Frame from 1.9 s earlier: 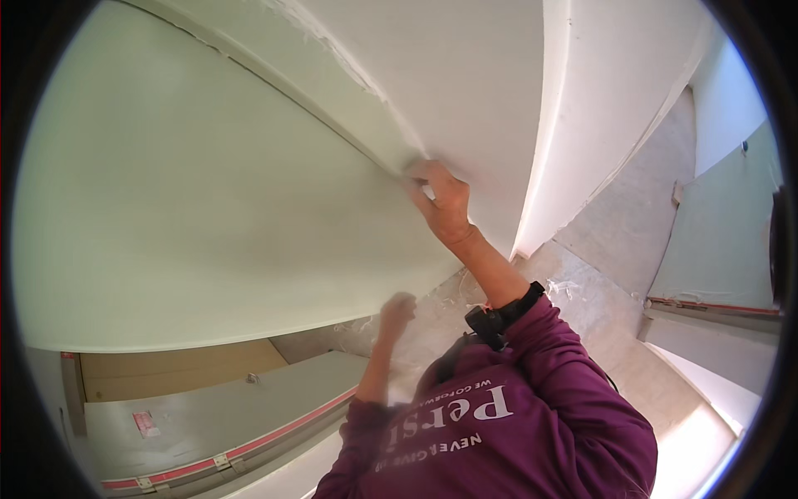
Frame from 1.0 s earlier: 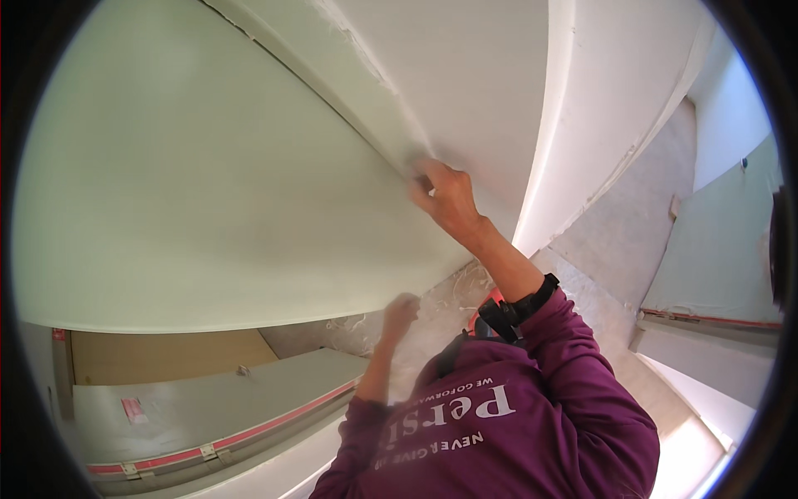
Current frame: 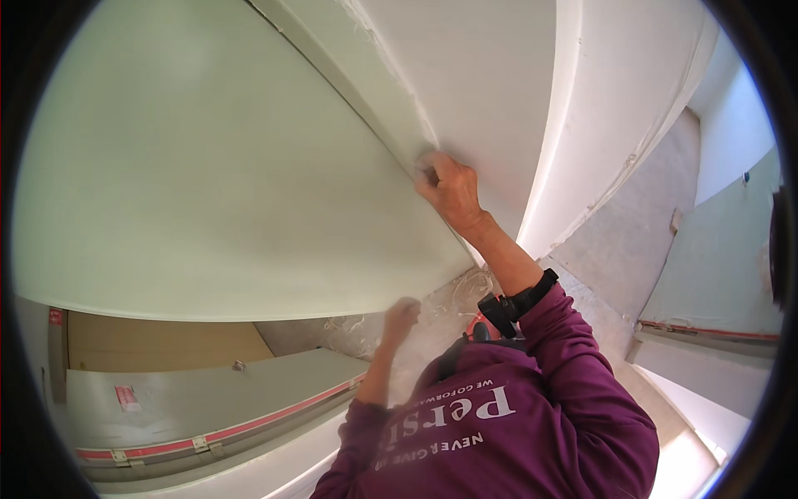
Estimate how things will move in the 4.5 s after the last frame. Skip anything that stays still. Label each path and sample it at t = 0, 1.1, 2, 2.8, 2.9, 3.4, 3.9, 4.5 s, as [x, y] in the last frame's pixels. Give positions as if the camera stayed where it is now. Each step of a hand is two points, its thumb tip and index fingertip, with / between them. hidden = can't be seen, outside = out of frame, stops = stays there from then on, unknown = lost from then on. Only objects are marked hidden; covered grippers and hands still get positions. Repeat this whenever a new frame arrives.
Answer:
left hand: [415, 307]/[417, 306] [405, 167]/[399, 177] [409, 176]/[403, 184] [411, 185]/[410, 196] [410, 187]/[408, 197] [417, 203]/[413, 208] [419, 175]/[413, 184] [410, 181]/[408, 186]
right hand: [425, 175]/[425, 164] [405, 184]/[408, 178] [433, 178]/[429, 179] [433, 181]/[431, 181] [427, 178]/[425, 187] [420, 181]/[426, 191] [428, 183]/[438, 198] [426, 186]/[424, 195]

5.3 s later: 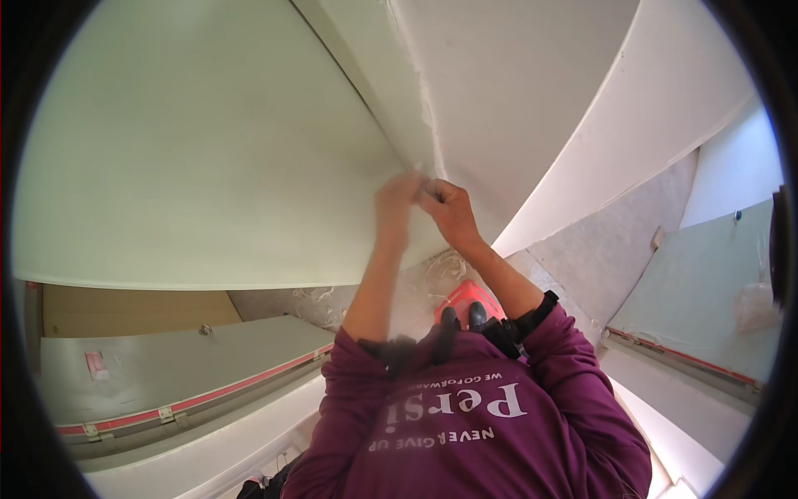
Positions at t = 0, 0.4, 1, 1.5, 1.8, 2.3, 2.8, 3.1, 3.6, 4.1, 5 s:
small metal scraper: [429, 186] [433, 228] [436, 204] [424, 187] [426, 184] [421, 187] [422, 185] [420, 195] stops
thin white strip of masking tape: [420, 176] [424, 200] [436, 232] [424, 217] [421, 216] [412, 219] [427, 215] [422, 217] [420, 219] hidden hidden
left hand: [415, 179]/[422, 184] [422, 220]/[427, 224] [426, 240]/[431, 244] [421, 243]/[425, 248] [408, 246]/[412, 250] [393, 250]/[398, 255] [401, 192]/[397, 191] [410, 186]/[405, 185] [403, 187]/[400, 192] stops
right hand: [419, 197]/[418, 197] [426, 238]/[425, 239] [441, 187]/[431, 198] [422, 184]/[427, 189] [422, 179]/[428, 185] [420, 179]/[424, 183] [419, 184]/[423, 186] [418, 187]/[414, 192] [419, 188]/[412, 193] [416, 191]/[419, 198] [413, 191]/[412, 197]

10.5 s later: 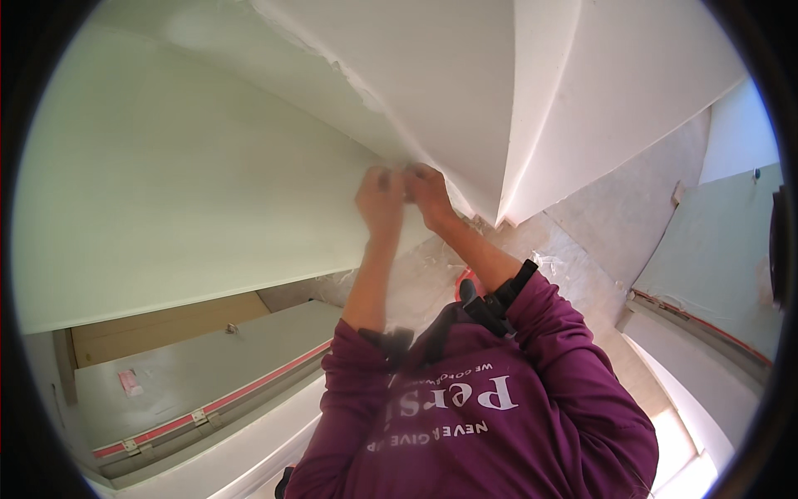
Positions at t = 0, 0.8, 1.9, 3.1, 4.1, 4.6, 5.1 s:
small metal scraper: [409, 178] [412, 177] [421, 167] hidden hidden hidden [428, 183]
left hand: [390, 169]/[387, 178] [395, 163]/[397, 173] [408, 161]/[409, 167] [418, 159]/[414, 168] [420, 165]/[417, 167] [420, 165]/[416, 167] [412, 172]/[414, 181]
right hand: [403, 173]/[402, 182] [409, 173]/[406, 180] [417, 168]/[423, 174] [429, 165]/[427, 168] [426, 169]/[423, 176] [426, 170]/[425, 179] [418, 177]/[422, 184]

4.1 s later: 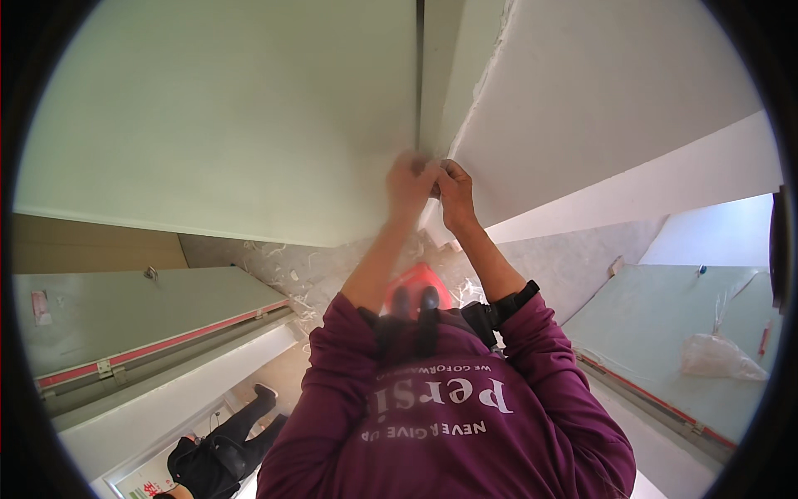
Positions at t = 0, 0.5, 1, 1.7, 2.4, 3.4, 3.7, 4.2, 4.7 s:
left hand: [431, 160]/[425, 161] [432, 161]/[427, 161] [417, 165]/[415, 174] [413, 167]/[412, 174] [402, 168]/[397, 176] [372, 178]/[371, 182] [378, 172]/[378, 169] [398, 170]/[396, 168] [399, 168]/[397, 172]
right hand: [434, 167]/[426, 172] [432, 167]/[428, 176] [425, 171]/[426, 179] [431, 168]/[420, 172] [421, 163]/[420, 172] [408, 165]/[409, 171] [405, 174]/[404, 173] [403, 180]/[404, 187] [400, 182]/[398, 188]

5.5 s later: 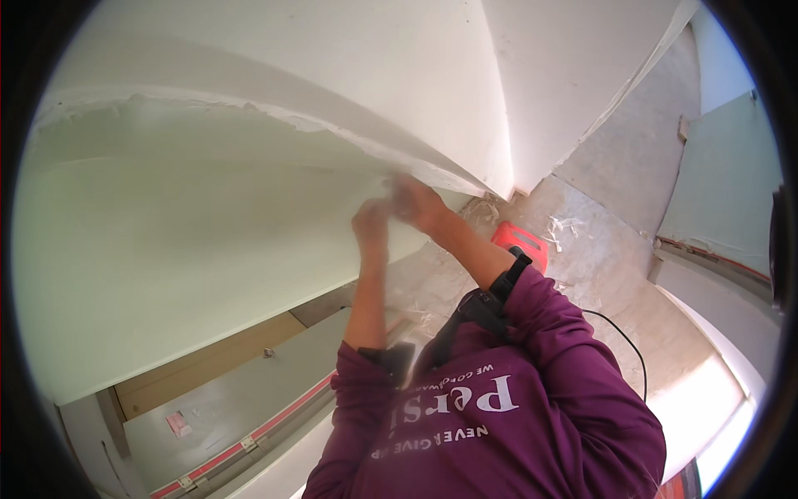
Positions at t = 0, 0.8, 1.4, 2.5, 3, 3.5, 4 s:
small metal scraper: [390, 186] hidden hidden [426, 165] [412, 142] [460, 216] [497, 226]
left hand: [385, 204]/[388, 205] [380, 190]/[377, 186] [387, 190]/[391, 192] [396, 237]/[403, 242] [413, 238]/[418, 244] [400, 173]/[384, 174] [394, 162]/[379, 172]
right hand: [397, 179]/[389, 186] [393, 183]/[397, 189] [398, 188]/[402, 197] [419, 165]/[420, 166] [407, 144]/[409, 140] [456, 211]/[464, 211] [495, 225]/[496, 224]

